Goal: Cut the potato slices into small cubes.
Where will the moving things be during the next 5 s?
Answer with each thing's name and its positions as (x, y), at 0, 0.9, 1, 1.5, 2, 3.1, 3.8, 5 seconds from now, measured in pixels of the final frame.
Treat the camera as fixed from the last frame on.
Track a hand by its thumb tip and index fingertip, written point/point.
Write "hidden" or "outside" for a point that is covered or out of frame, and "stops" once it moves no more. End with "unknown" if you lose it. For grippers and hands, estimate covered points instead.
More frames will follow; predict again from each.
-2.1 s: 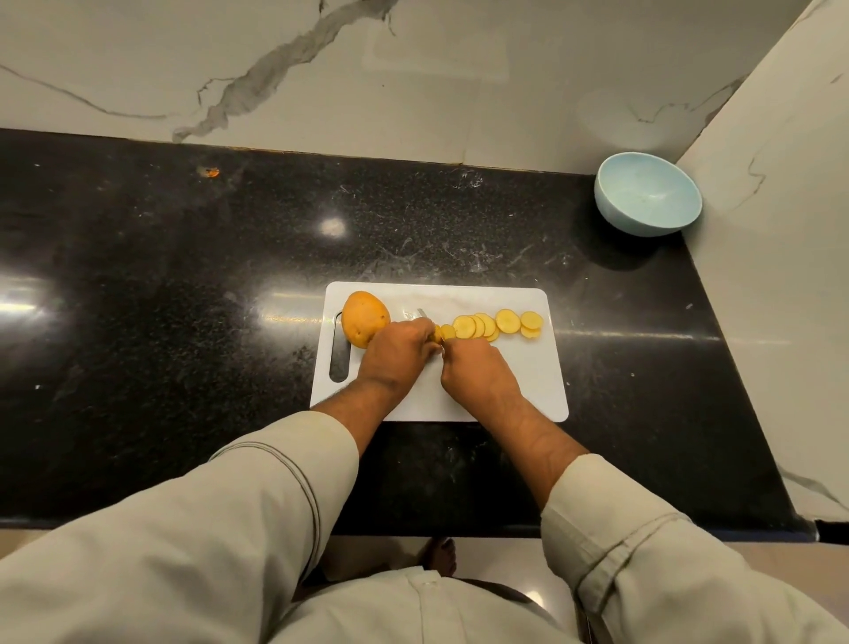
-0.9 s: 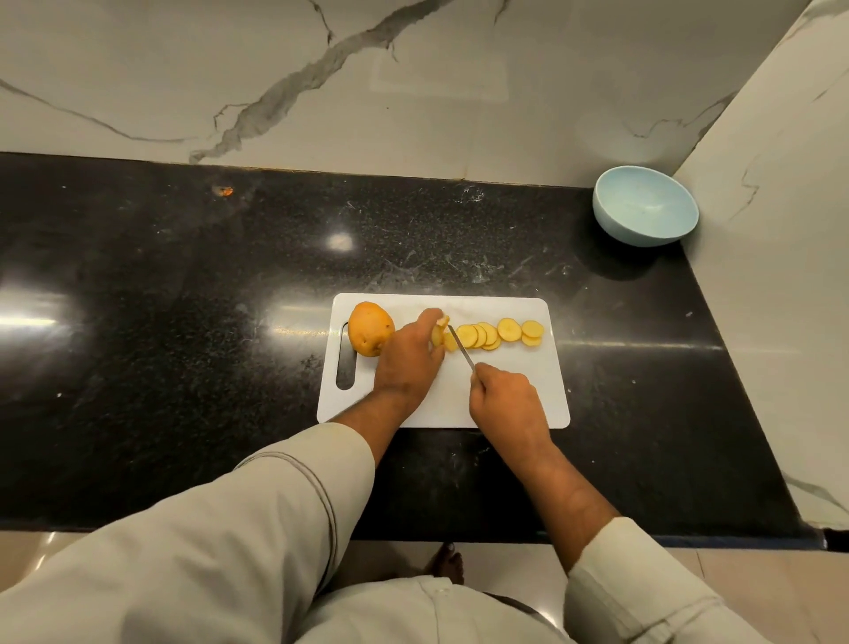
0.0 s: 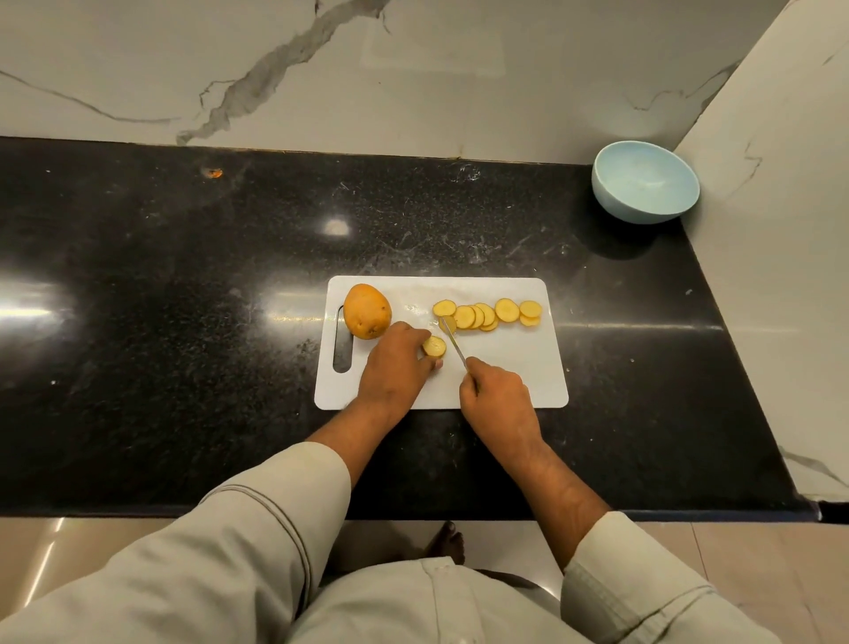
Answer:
small kitchen knife: (460, 352) (456, 348) (460, 346) (459, 354) (449, 352) (444, 348) (450, 372) (441, 357)
left hand: (436, 355)/(426, 331) (438, 361)/(426, 337) (443, 359)/(433, 337) (444, 359)/(431, 341) (440, 354)/(428, 349) (442, 352)/(436, 355) (441, 353)/(432, 345) (433, 358)/(430, 356)
right hand: (466, 369)/(463, 369) (463, 371)/(466, 340) (466, 368)/(469, 340) (467, 374)/(467, 347) (461, 385)/(460, 347) (454, 381)/(456, 343) (460, 415)/(461, 369) (448, 392)/(450, 351)

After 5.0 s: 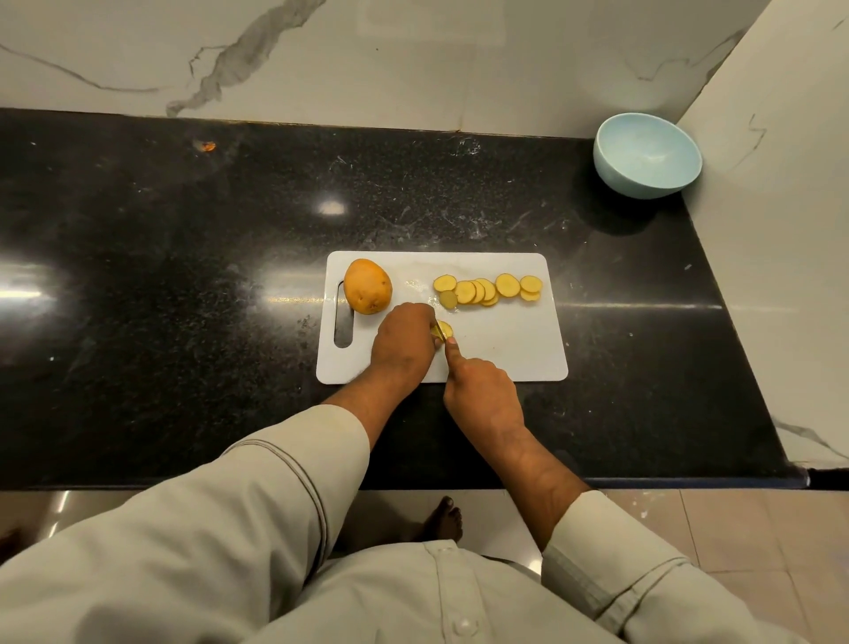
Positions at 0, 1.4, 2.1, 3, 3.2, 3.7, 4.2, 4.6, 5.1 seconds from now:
small kitchen knife: (442, 332) (439, 331) (433, 328) (456, 364) (466, 349) (465, 336) (454, 334) stops
left hand: (434, 333)/(431, 331) (433, 335)/(430, 326) (427, 328)/(426, 334) (428, 334)/(424, 330) (426, 335)/(454, 310) (453, 338)/(436, 306) (445, 328)/(440, 315) (443, 327)/(439, 327) (440, 325)/(436, 325)
right hand: (449, 366)/(451, 326) (451, 370)/(448, 329) (444, 365)/(441, 323) (471, 404)/(471, 361) (476, 391)/(479, 349) (476, 372)/(478, 333) (463, 369)/(467, 330) (460, 371)/(464, 330) (457, 373)/(459, 327)

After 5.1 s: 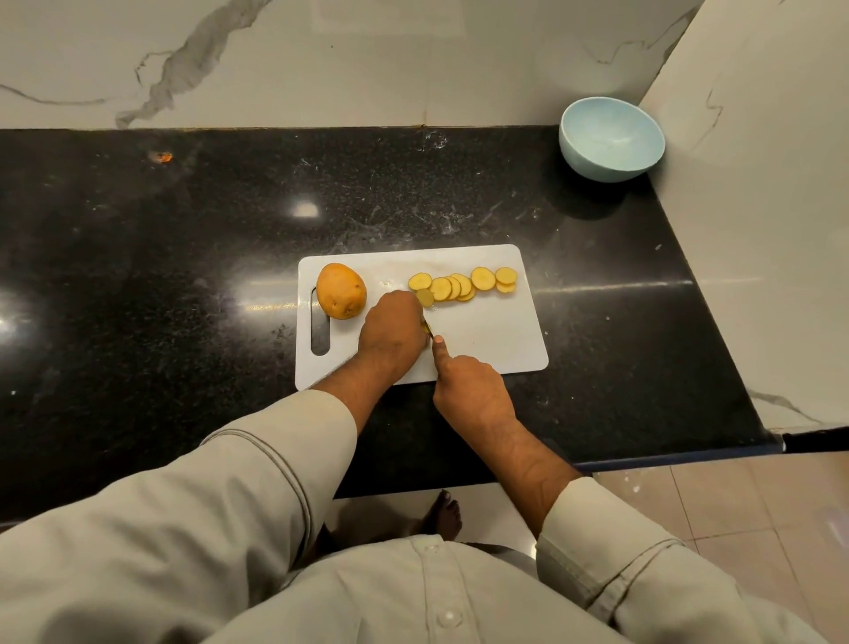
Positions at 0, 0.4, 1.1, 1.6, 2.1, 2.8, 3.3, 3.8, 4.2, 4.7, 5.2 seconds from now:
small kitchen knife: (430, 332) (434, 338) (459, 338) (450, 340) (434, 344) (429, 339) (432, 334) (421, 336) (419, 333) (430, 359) (415, 331)
left hand: (419, 325)/(415, 326) (420, 322)/(416, 316) (410, 334)/(426, 302) (418, 341)/(414, 320) (410, 346)/(400, 342) (414, 348)/(407, 322) (415, 348)/(413, 311) (413, 337)/(413, 317) (408, 324)/(410, 319) (413, 340)/(408, 314) (407, 334)/(405, 329)
right hand: (440, 372)/(438, 326) (450, 383)/(444, 336) (470, 382)/(472, 336) (462, 380)/(463, 337) (435, 384)/(444, 343) (426, 380)/(437, 338) (433, 377)/(444, 336) (422, 373)/(431, 333) (422, 376)/(428, 331) (435, 401)/(442, 358) (419, 372)/(424, 330)

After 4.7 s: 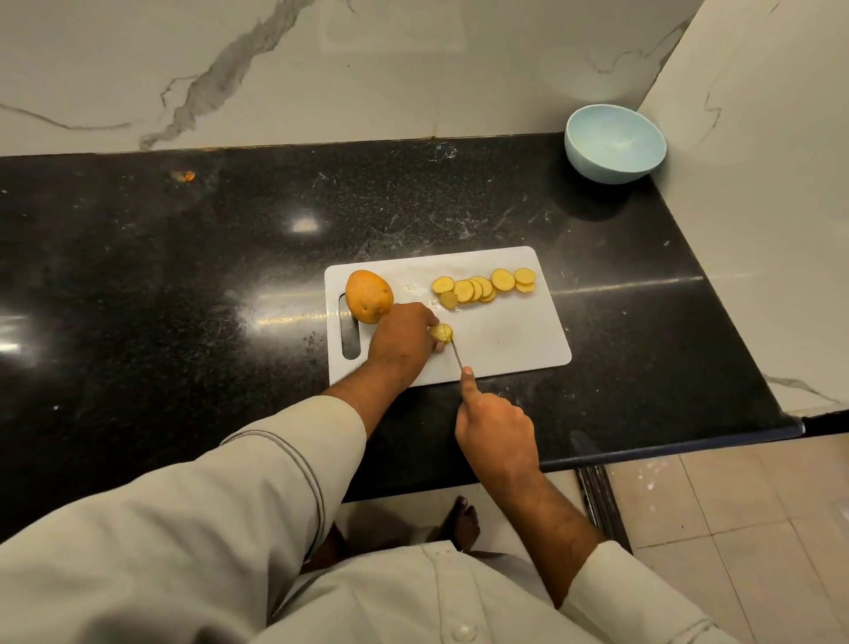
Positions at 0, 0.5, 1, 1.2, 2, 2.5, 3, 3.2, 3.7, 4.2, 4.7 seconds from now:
small kitchen knife: (458, 356) (441, 331) (441, 337) (445, 358) (435, 334) (439, 352) (429, 344) (426, 341) (470, 336) (532, 324) (525, 310)
small stack of potato slices: (442, 332) (444, 332) (445, 333) (444, 333) (443, 334) (444, 334) (441, 333) (441, 333) (478, 329) (536, 319) (534, 319)
left hand: (438, 339)/(431, 315) (433, 334)/(429, 330) (434, 327)/(431, 326) (433, 329)/(430, 324) (426, 334)/(427, 330) (427, 327)/(426, 328) (408, 331)/(415, 321) (406, 332)/(415, 336) (448, 328)/(450, 317) (497, 309)/(493, 302) (502, 264)/(501, 284)
right hand: (465, 396)/(469, 355) (448, 369)/(449, 329) (445, 375)/(449, 334) (452, 402)/(454, 358) (442, 372)/(445, 334) (444, 392)/(447, 349) (435, 383)/(439, 350) (434, 376)/(436, 349) (473, 368)/(480, 346) (531, 353)/(539, 331) (528, 348)/(535, 327)

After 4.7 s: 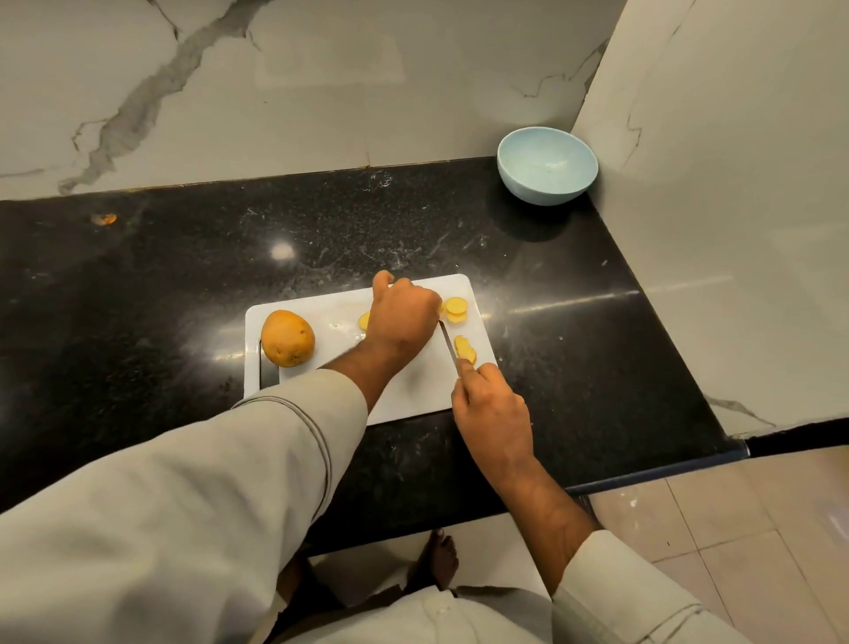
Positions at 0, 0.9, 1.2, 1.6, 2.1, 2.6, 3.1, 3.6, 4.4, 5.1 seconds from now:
small kitchen knife: (450, 344) (402, 358) (396, 368) (391, 378) (377, 377) (371, 374) (366, 367) (372, 384) (363, 370) (375, 397)
potato end piece: (369, 333) (363, 326) (367, 360) (363, 366) (359, 374) stops
left hand: (426, 296)/(427, 317) (373, 343)/(362, 291) (371, 358)/(369, 320) (364, 383)/(367, 366) (361, 369)/(358, 363) (356, 368)/(356, 361) (357, 367)/(357, 366) (346, 373)/(355, 381) (351, 369)/(356, 373) (355, 371)/(353, 374)
right hand: (453, 385)/(462, 361) (406, 384)/(411, 366) (401, 395)/(406, 378) (400, 402)/(403, 380) (386, 399)/(389, 390) (380, 406)/(383, 375) (385, 416)/(380, 385) (388, 422)/(380, 386) (379, 418)/(378, 391) (387, 434)/(381, 398)

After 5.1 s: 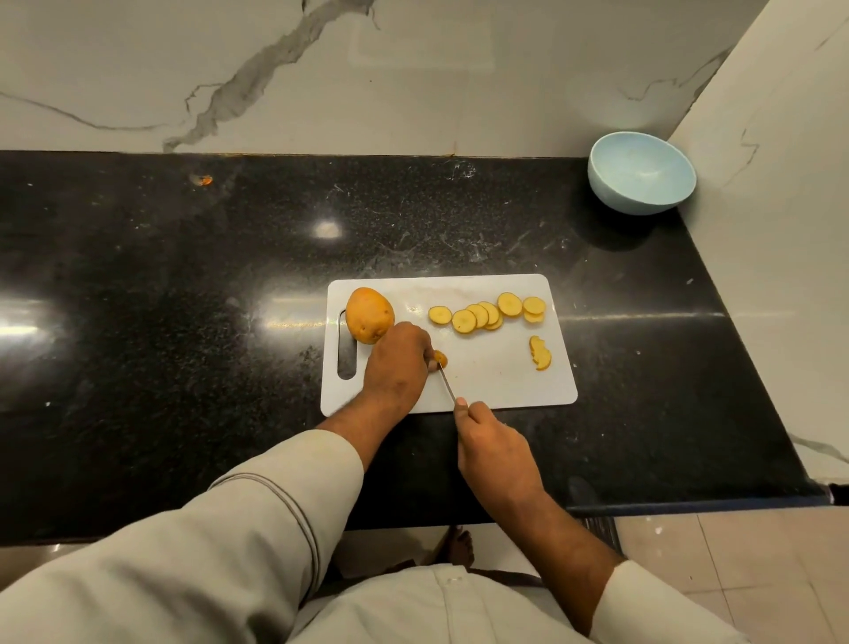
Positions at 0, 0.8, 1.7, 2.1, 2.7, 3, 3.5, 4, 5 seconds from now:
small kitchen knife: (448, 385) (436, 366) (467, 381) (462, 357) (460, 368) (460, 367) (459, 367) (453, 367) (468, 378)
left hand: (430, 357)/(427, 360) (427, 352)/(426, 353) (425, 354)/(444, 344) (434, 366)/(442, 359) (447, 365)/(441, 375) (446, 366)/(448, 358) (446, 367)/(447, 364) (444, 366)/(445, 365) (445, 366)/(441, 354)
right hand: (458, 423)/(453, 387) (434, 403)/(440, 386) (471, 421)/(476, 396) (465, 388)/(469, 363) (464, 397)/(466, 376) (465, 398)/(467, 375) (468, 396)/(469, 369) (461, 395)/(462, 365) (478, 418)/(481, 389)

